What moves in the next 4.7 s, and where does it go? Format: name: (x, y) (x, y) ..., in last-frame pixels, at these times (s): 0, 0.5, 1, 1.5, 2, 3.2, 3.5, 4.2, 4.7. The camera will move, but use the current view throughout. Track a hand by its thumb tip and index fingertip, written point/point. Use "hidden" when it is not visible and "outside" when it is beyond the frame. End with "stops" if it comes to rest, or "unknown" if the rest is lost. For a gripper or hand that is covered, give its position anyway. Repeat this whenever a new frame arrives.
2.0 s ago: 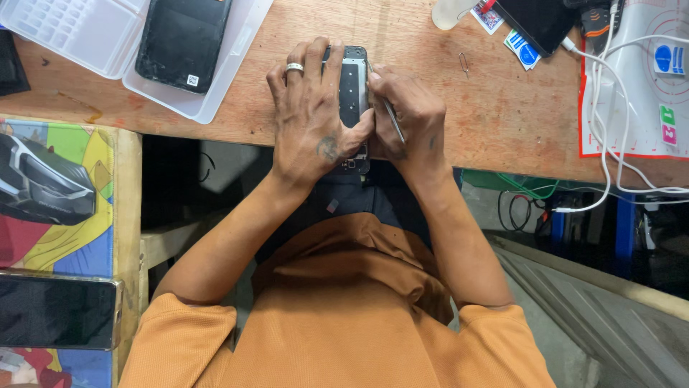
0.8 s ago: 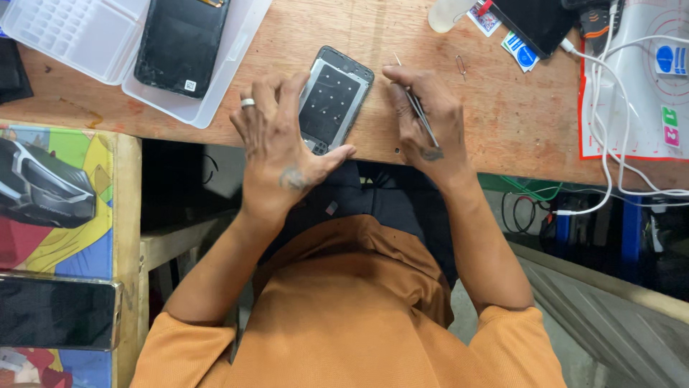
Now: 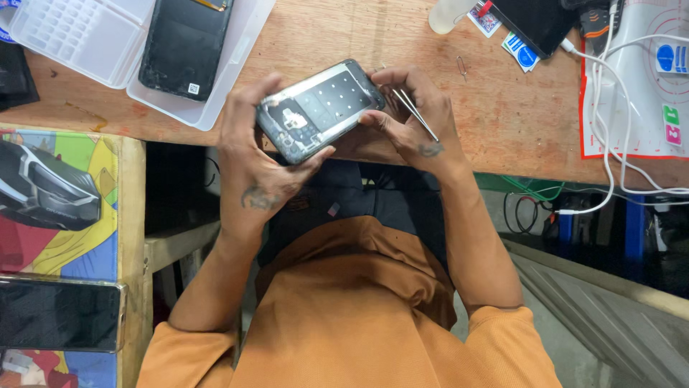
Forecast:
smartphone with exposed internals: (321, 111) (318, 123) (322, 149) (321, 149) (318, 150) (285, 110) (295, 103) stops
metal tweezers: (410, 107) (430, 117) (408, 169) (385, 167) (396, 167) (413, 159) (395, 175) (387, 164) (390, 162)
left hand: (339, 152)/(276, 74) (367, 142)/(320, 91) (367, 153)/(311, 118) (367, 155)/(306, 123) (363, 154)/(304, 122) (299, 132)/(280, 65) (306, 116)/(285, 58) (308, 113)/(297, 72) (309, 112)/(294, 65)
right hand: (358, 116)/(380, 78) (412, 102)/(414, 67) (392, 143)/(403, 145) (374, 142)/(384, 142) (386, 142)/(393, 142) (393, 137)/(396, 122) (379, 148)/(387, 152) (374, 137)/(382, 146) (377, 137)/(386, 141)

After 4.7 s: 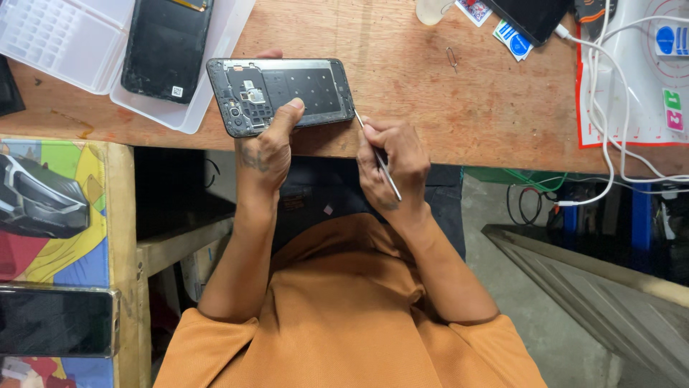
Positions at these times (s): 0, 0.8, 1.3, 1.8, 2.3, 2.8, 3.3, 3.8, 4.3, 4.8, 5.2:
smartphone with exposed internals: (281, 96) (283, 91) (294, 92) (311, 86) (312, 97) stops
metal tweezers: (378, 154) (372, 145) (392, 140) (396, 121) (415, 120) (432, 122) (445, 118) (452, 122) (458, 149) (464, 156) (407, 150)
left hand: (295, 106)/(279, 59) (297, 103)/(280, 57) (316, 102)/(289, 50) (328, 117)/(253, 28) (324, 138)/(271, 65) (342, 108)/(333, 105) (381, 141)/(360, 142) (387, 106)/(378, 106) (388, 127)/(369, 126) (388, 167)/(359, 174) (369, 107)/(375, 66)
right hand: (365, 130)/(373, 133) (362, 122)/(367, 124) (375, 120)/(380, 114) (365, 121)/(372, 110) (387, 116)/(388, 95) (398, 119)/(402, 98) (425, 105)/(422, 88) (493, 125)/(437, 80) (468, 124)/(419, 141) (479, 124)/(429, 144) (400, 139)/(392, 114)

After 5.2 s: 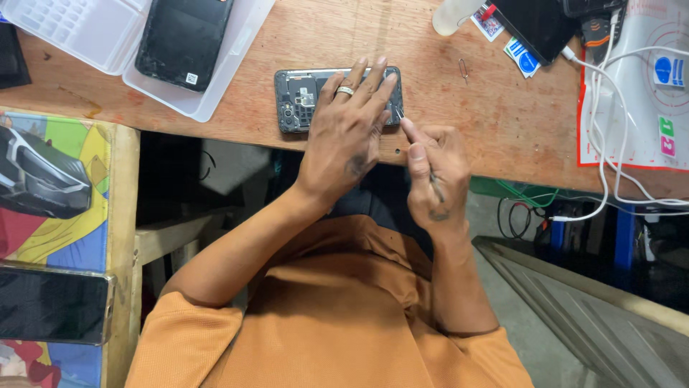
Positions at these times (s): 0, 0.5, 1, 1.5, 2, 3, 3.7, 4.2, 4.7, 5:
right hand: (415, 145)/(408, 120) (410, 152)/(415, 155) (410, 145)/(414, 144) (411, 144)/(414, 143) (412, 142)/(415, 142) (414, 144)/(418, 146) (415, 147)/(421, 149) (414, 149)/(419, 151) (414, 146)/(421, 148) (413, 133)/(416, 136)

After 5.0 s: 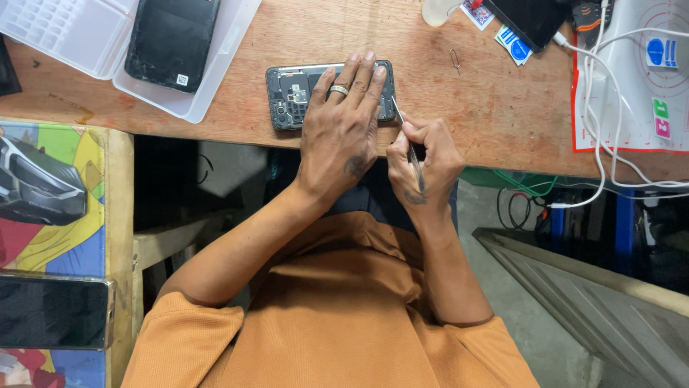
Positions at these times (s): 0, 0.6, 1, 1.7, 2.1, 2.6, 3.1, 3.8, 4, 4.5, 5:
metal tweezers: (410, 145) (411, 150) (408, 148) (419, 154) (419, 144) (420, 150) (424, 150) (453, 139) (455, 141) (445, 145) (413, 151)
right hand: (407, 129)/(410, 132) (408, 138)/(413, 144) (405, 134)/(409, 137) (415, 139)/(418, 142) (413, 130)/(416, 129) (416, 132)/(417, 135) (417, 135)/(419, 138) (447, 128)/(453, 128) (449, 130)/(453, 127) (440, 134)/(444, 133) (408, 138)/(415, 142)

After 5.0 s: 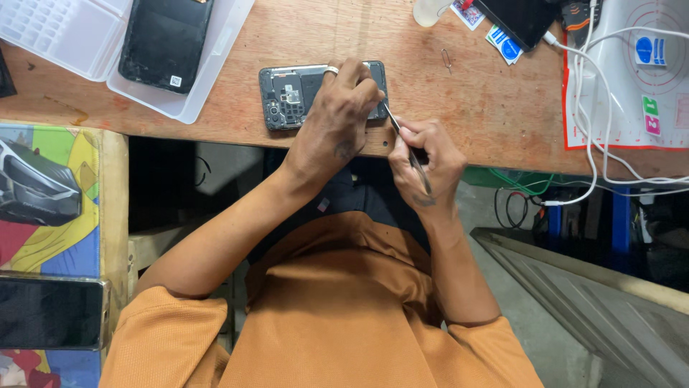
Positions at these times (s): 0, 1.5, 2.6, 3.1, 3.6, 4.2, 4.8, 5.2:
metal tweezers: (407, 148) (436, 143) (403, 145) (402, 143) (405, 139) (407, 142) (406, 137) (407, 135)
left hand: (372, 100)/(376, 97) (391, 83)/(381, 86) (372, 95)/(370, 57) stops
right hand: (403, 135)/(409, 138) (430, 132)/(433, 133) (400, 132)/(402, 126) (397, 129)/(397, 125) (402, 126)/(403, 123) stops

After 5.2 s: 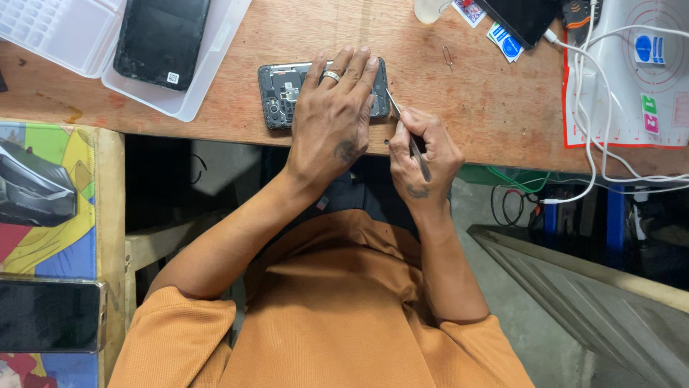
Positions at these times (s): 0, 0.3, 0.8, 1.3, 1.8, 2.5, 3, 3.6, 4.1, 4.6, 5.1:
metal tweezers: (408, 136) (411, 142) (411, 142) (408, 132) (408, 130) (425, 141) (458, 155) (415, 132) (402, 131) stops
left hand: (370, 95)/(373, 57) (371, 96)/(373, 58) (370, 97)/(374, 59) (369, 95)/(373, 57) (370, 99)/(374, 60) (364, 100)/(374, 61) (410, 132)/(390, 139) (378, 115)/(378, 64) (375, 106)/(369, 60) stops
right hand: (403, 125)/(405, 118) (406, 125)/(407, 120) (406, 124)/(408, 120) (402, 120)/(406, 116) (404, 119)/(407, 113) (421, 129)/(421, 129) (456, 153)/(454, 148) (411, 120)/(411, 114) (397, 119)/(401, 117) stops

